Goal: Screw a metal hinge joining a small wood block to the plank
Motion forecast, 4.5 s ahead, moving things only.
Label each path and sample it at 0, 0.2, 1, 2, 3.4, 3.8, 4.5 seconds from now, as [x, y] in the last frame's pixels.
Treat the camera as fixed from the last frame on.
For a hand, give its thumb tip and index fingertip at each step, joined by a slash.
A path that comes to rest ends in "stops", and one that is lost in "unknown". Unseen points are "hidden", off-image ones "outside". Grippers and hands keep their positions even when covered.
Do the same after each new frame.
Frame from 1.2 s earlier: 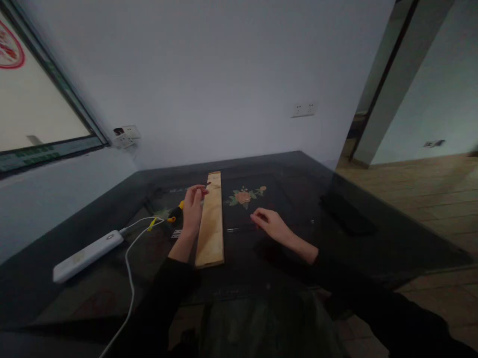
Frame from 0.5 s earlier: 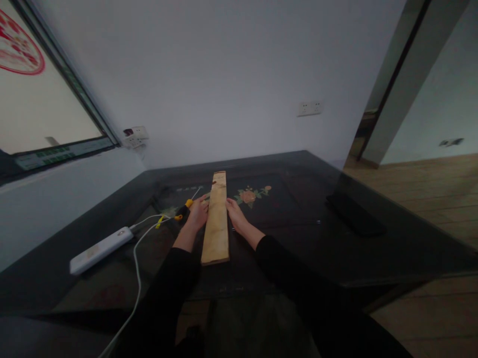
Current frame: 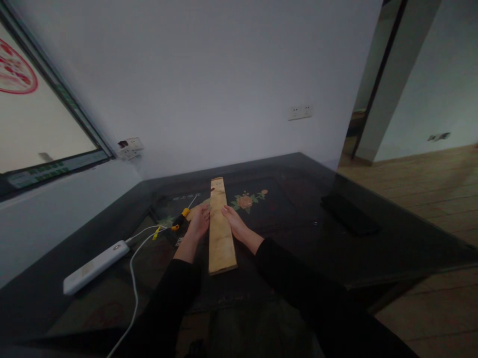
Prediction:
long wooden plank: [219, 217] [230, 214] [277, 207] [280, 208] [269, 211] stops
left hand: [207, 208]/[210, 204] [219, 206]/[221, 202] unknown
right hand: [220, 208]/[221, 206] [231, 207]/[232, 205] [280, 200]/[278, 199] [283, 205]/[282, 201] [273, 213]/[268, 205] [277, 210]/[273, 202] [277, 211]/[273, 206]

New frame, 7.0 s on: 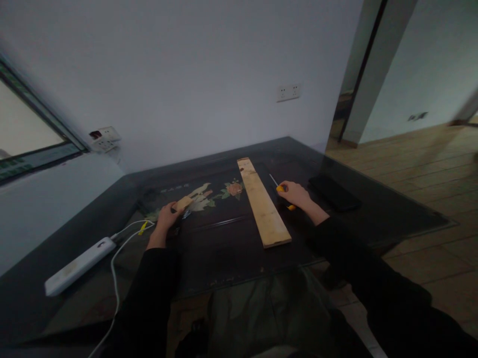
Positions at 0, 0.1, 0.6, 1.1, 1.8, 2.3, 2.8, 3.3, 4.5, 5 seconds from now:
small wood block: [182, 204] [183, 203] [184, 197] [218, 205] stops
small silver screw: hidden hidden hidden hidden hidden hidden hidden hidden [179, 218] [200, 215]
left hand: [182, 209]/[176, 204] [183, 209]/[177, 204] [187, 203]/[181, 195] [214, 212]/[214, 199] [183, 215]/[182, 211] [186, 216]/[185, 216] [186, 215]/[187, 215] [206, 207]/[206, 208] [234, 220]/[234, 214] unknown
right hand: [280, 193]/[280, 188] [280, 193]/[280, 188] [279, 195]/[280, 190] [280, 196]/[279, 190] [276, 192]/[280, 188] [277, 191]/[280, 187] [278, 190]/[281, 187] [271, 186]/[270, 184] [205, 211]/[203, 209] [179, 219]/[178, 224]

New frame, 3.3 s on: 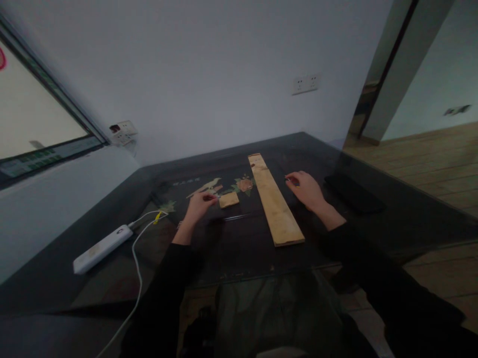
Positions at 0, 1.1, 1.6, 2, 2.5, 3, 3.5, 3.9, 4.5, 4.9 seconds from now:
small silver screw: hidden [192, 211] [215, 209] [231, 207] [248, 205] [249, 209] hidden hidden hidden hidden
left hand: [217, 201]/[217, 202] [245, 216]/[245, 210] unknown
right hand: [285, 183]/[284, 181] [217, 206]/[215, 203] [191, 212]/[190, 216] unknown

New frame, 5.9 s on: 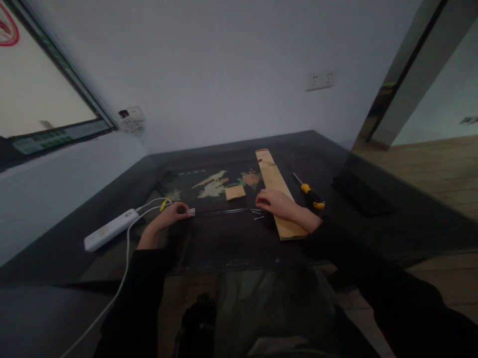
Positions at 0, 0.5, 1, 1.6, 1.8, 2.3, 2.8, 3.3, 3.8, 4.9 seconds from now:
metal hinge: [190, 212] [211, 208] [272, 174] [260, 188] stops
left hand: [195, 215]/[188, 212] [211, 204]/[207, 206] [279, 173]/[273, 174] [265, 190]/[261, 191] [266, 192]/[262, 193] [265, 186]/[263, 188] [267, 189]/[264, 186] [267, 190]/[265, 188] [267, 193]/[269, 188] [268, 189]/[268, 187]
right hand: [257, 205]/[258, 206] [257, 204]/[257, 206] [279, 173]/[278, 182] [262, 190]/[269, 195] [264, 190]/[268, 196] [267, 183]/[269, 191] [266, 186]/[268, 193] [268, 186]/[273, 192] [264, 188]/[271, 194] [267, 186]/[270, 193]

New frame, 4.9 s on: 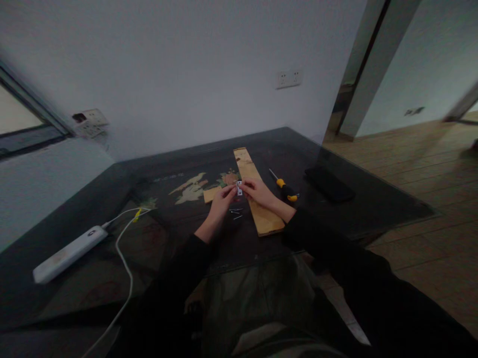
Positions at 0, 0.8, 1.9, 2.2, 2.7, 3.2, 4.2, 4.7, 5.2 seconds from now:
long wooden plank: [251, 180] [251, 180] [251, 191] [254, 197] stops
metal hinge: [239, 188] [230, 189] [234, 194] [233, 194] [231, 193] [229, 191] [243, 190] stops
small silver screw: [237, 217] [237, 217] [237, 217] [237, 217] [237, 217] [240, 203] [245, 177] [247, 178] [246, 184]
left hand: [239, 189]/[240, 187] [234, 187]/[230, 189] [234, 193]/[232, 192] [235, 194]/[233, 190] [232, 194]/[230, 188] [230, 192]/[228, 187] [245, 190]/[242, 188] stops
right hand: [237, 186]/[242, 192] [257, 167]/[257, 170] [250, 201]/[249, 189] [251, 210]/[250, 197] [239, 218]/[237, 214] [237, 212]/[237, 212] [244, 176]/[248, 176] [245, 177]/[248, 175] [247, 182]/[245, 180]

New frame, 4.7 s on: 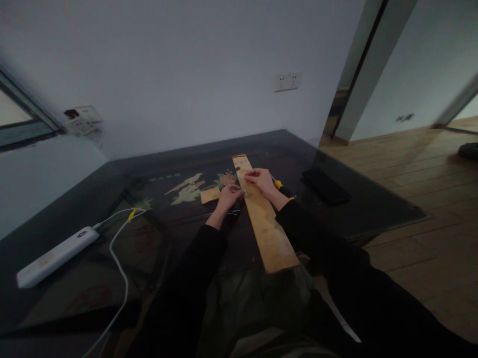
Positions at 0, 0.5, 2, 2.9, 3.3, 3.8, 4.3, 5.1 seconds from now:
right hand: [243, 178]/[246, 176] [245, 183]/[243, 181] [244, 187]/[241, 186] [243, 186]/[240, 187] [244, 186]/[240, 186] [244, 186]/[239, 186] [244, 186]/[239, 185] [246, 176]/[246, 176]

